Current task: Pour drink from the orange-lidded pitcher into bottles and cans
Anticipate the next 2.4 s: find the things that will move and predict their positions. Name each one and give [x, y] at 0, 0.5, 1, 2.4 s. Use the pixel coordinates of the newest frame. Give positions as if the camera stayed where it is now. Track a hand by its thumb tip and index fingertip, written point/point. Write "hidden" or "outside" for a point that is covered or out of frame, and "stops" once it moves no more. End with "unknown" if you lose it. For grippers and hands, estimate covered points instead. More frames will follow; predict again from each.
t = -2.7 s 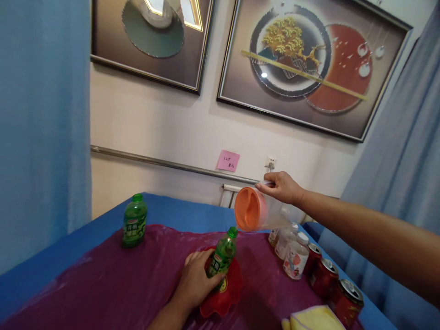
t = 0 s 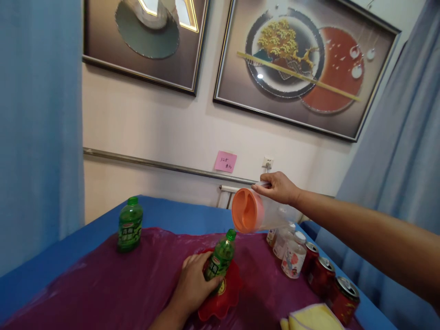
clear pitcher with orange lid: [263, 211] [264, 211] [263, 215] [253, 236]
green plastic bottle: [220, 259] [220, 259] [220, 259] [218, 250]
left hand: [218, 277]/[215, 254] [218, 278]/[216, 255] [218, 276]/[215, 254] [220, 264]/[212, 248]
right hand: [252, 187]/[271, 190] [252, 188]/[270, 189] [256, 190]/[273, 194] [276, 223]/[272, 237]

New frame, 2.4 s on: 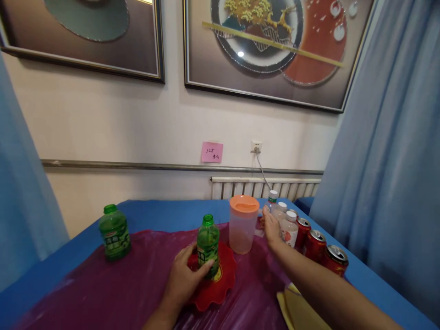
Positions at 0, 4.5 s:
green plastic bottle: [208, 246] [302, 247]
green plastic bottle: [115, 234] [152, 221]
left hand: [210, 259]/[202, 244] [162, 222]/[148, 221]
right hand: [265, 208]/[263, 222] [267, 244]/[268, 231]

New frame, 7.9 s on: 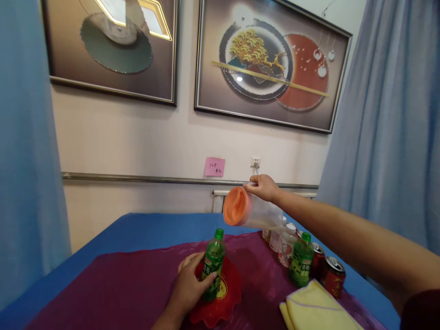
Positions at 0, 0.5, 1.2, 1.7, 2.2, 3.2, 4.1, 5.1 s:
clear pitcher with orange lid: [252, 209] [248, 209] [245, 210] stops
right hand: [244, 187]/[256, 189] [238, 189]/[250, 191] [235, 191]/[247, 192] [233, 191]/[245, 192] stops

